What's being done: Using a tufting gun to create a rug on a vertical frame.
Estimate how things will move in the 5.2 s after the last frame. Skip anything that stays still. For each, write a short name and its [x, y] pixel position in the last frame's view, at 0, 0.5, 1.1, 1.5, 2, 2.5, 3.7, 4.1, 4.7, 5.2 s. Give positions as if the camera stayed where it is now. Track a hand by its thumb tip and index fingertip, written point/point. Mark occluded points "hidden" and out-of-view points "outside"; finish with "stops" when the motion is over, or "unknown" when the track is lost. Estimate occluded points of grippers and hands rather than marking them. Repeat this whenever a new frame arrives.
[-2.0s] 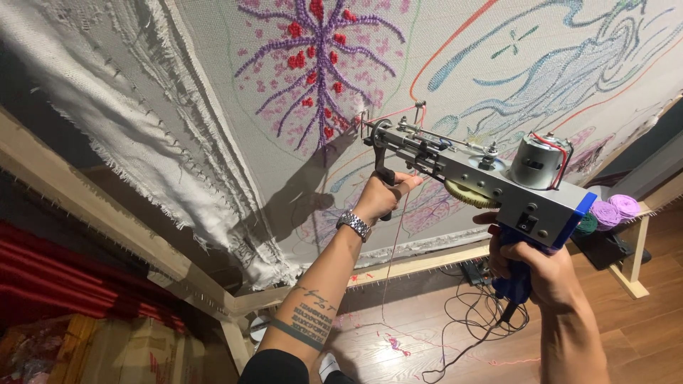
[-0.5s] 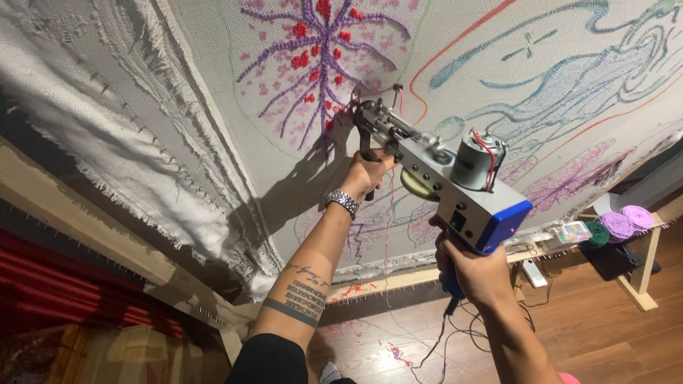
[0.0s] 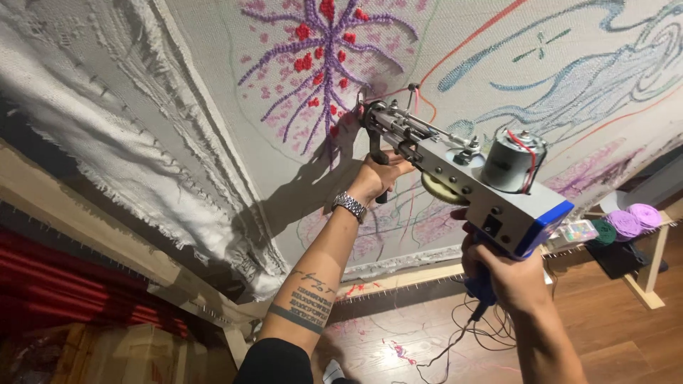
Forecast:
silver and blue tufting gun: [474, 186] [528, 197] [530, 202] [509, 195] [475, 183] [449, 176] [543, 195] [569, 192] [584, 204] [576, 204]
left hand: [412, 165]/[408, 157] [434, 174]/[438, 183] [436, 192]/[443, 195] [426, 189]/[433, 193] [417, 171]/[411, 171] [403, 159]/[395, 160] [451, 178]/[456, 177] [457, 163]/[460, 160] [369, 123]/[364, 118] [392, 161]/[390, 163]
right hand: [473, 250]/[471, 226] [545, 273]/[522, 232] [551, 280]/[533, 244] [526, 271]/[504, 237] [477, 250]/[477, 255] [448, 238]/[452, 249] [563, 272]/[537, 238] [586, 281]/[561, 233] [586, 288]/[561, 240] [581, 287]/[569, 260]

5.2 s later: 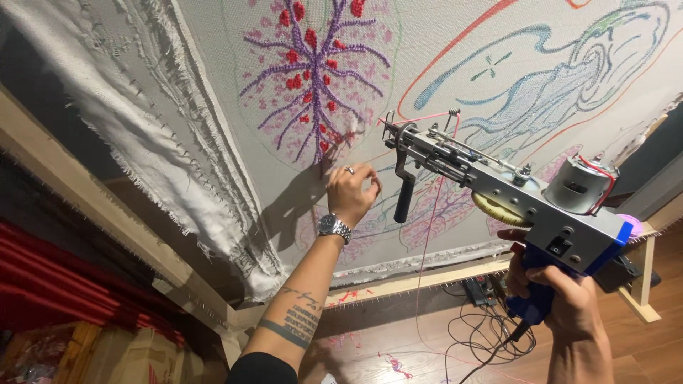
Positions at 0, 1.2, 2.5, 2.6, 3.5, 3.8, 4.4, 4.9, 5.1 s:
silver and blue tufting gun: [522, 203] [505, 210] [510, 213] [510, 212] [502, 210] [477, 205] [460, 194] [432, 186] [427, 189]
left hand: [374, 177]/[372, 179] [416, 209]/[421, 197] [420, 200]/[428, 198] [420, 200]/[428, 198] [423, 204]/[428, 210] [410, 195]/[414, 198] [399, 186]/[400, 187] [388, 176]/[386, 178] [388, 175]/[385, 176]
right hand: [533, 275]/[522, 252] [529, 277]/[522, 265] [528, 276]/[507, 257] [529, 276]/[513, 261] [524, 273]/[525, 273] [488, 262]/[478, 238] [461, 248]/[460, 246] [426, 235]/[430, 246] [416, 234]/[421, 243]

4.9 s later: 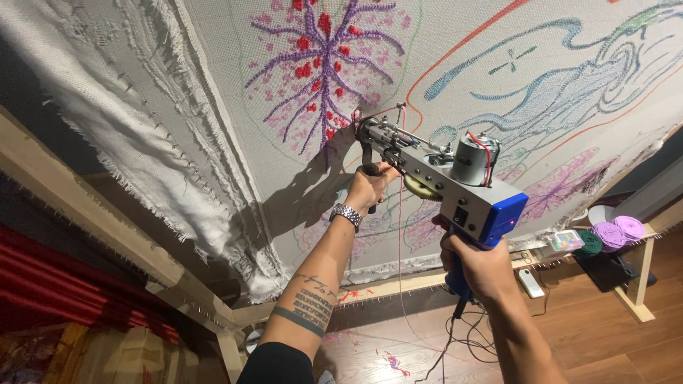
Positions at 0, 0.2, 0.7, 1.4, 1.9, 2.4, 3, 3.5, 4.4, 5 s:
silver and blue tufting gun: [446, 186] [439, 188] [443, 191] [515, 211] [550, 218] [580, 223] [561, 229] [557, 227] [548, 231] [529, 231]
left hand: [395, 170]/[393, 173] [395, 169]/[391, 169] [398, 166]/[390, 165] [434, 190]/[441, 196] [455, 199]/[461, 199] [381, 143]/[366, 142] [369, 137]/[358, 137] [382, 166]/[376, 169] [369, 125]/[365, 107] [438, 212]/[445, 217]
right hand: [444, 241]/[449, 253] [431, 238]/[437, 247] [443, 244]/[444, 245] [531, 278]/[516, 250] [568, 294]/[548, 267] [588, 304]/[569, 266] [578, 311]/[548, 265] [573, 306]/[540, 258] [564, 307]/[551, 284] [559, 297]/[547, 288]

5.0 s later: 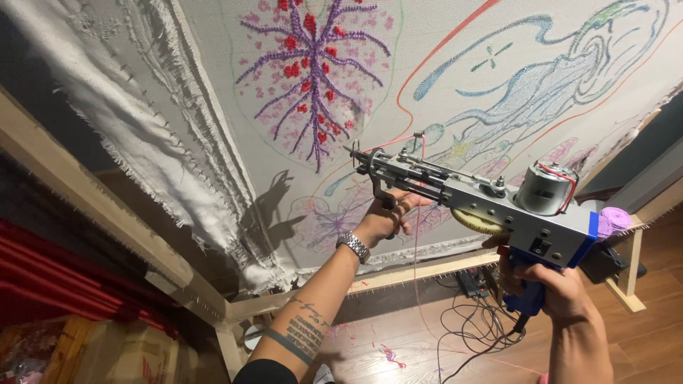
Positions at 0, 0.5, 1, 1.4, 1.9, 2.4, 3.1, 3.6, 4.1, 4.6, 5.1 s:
silver and blue tufting gun: [498, 213] [504, 211] [507, 215] [510, 216] [511, 214] [504, 213] [482, 201] [461, 191] [431, 186] [432, 192] [450, 191]
left hand: [414, 199]/[422, 204] [418, 202]/[423, 202] [419, 217]/[428, 217] [426, 216]/[432, 209] [424, 206]/[430, 214] [421, 204]/[429, 200] [407, 185]/[411, 190] [403, 176]/[401, 177] [387, 170]/[381, 168] [387, 173]/[379, 168] [392, 178]/[389, 169]
right hand: [529, 275]/[518, 267] [518, 267]/[500, 248] [529, 272]/[523, 267] [527, 275]/[504, 249] [532, 274]/[505, 247] [531, 273]/[521, 269] [493, 261]/[473, 234] [458, 243]/[456, 239] [419, 237]/[422, 246] [429, 238]/[431, 235] [448, 241]/[445, 220]

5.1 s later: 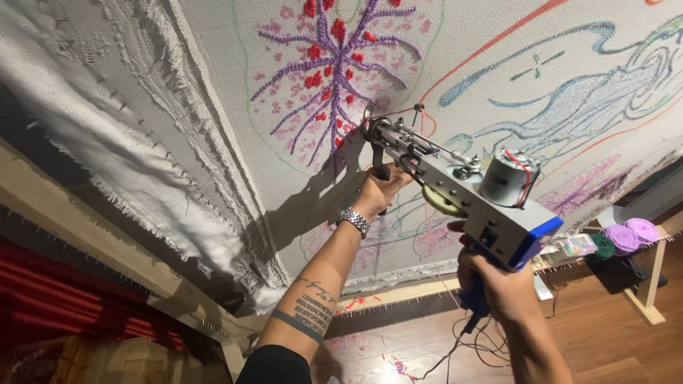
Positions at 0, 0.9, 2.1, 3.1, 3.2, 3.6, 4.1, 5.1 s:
silver and blue tufting gun: [470, 202] [528, 214] [501, 211] [443, 191] [437, 191] [440, 190] [497, 197] [546, 213]
left hand: [405, 182]/[401, 171] [442, 196]/[439, 187] [439, 204]/[436, 201] [407, 178]/[401, 188] [403, 176]/[396, 184] [403, 184]/[394, 198] [429, 190]/[433, 181] [457, 195]/[457, 192]
right hand: [468, 260]/[465, 236] [550, 296]/[524, 252] [518, 285]/[499, 250] [452, 247]/[453, 239] [449, 250]/[451, 236] [447, 251]/[458, 227] [517, 267]/[501, 238] [570, 292]/[547, 259]

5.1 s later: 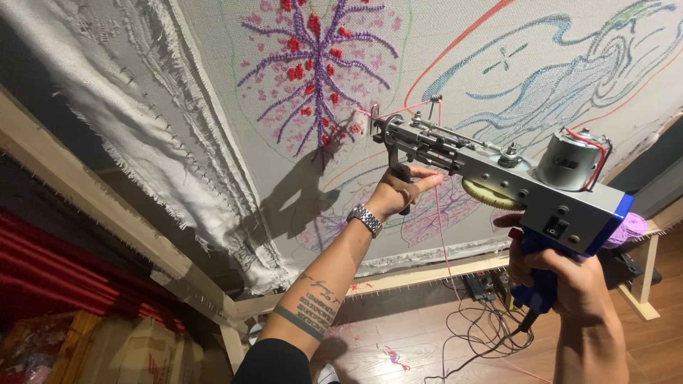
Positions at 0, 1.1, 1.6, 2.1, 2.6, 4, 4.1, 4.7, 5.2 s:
silver and blue tufting gun: [513, 192] [509, 209] [513, 217] [507, 216] [508, 214] [474, 200] [467, 200] [430, 192] [433, 193]
left hand: [437, 182]/[437, 180] [431, 198]/[429, 200] [434, 205]/[427, 205] [433, 207]/[429, 205] [429, 207]/[423, 205] [418, 192]/[416, 196] [414, 191]/[415, 193] [396, 178]/[396, 182] [396, 176]/[392, 179]
right hand: [532, 260]/[512, 232] [529, 265]/[502, 240] [544, 271]/[542, 258] [537, 272]/[534, 259] [538, 272]/[537, 259] [481, 261]/[465, 235] [471, 257]/[458, 232] [427, 244]/[423, 235] [427, 245]/[423, 230]

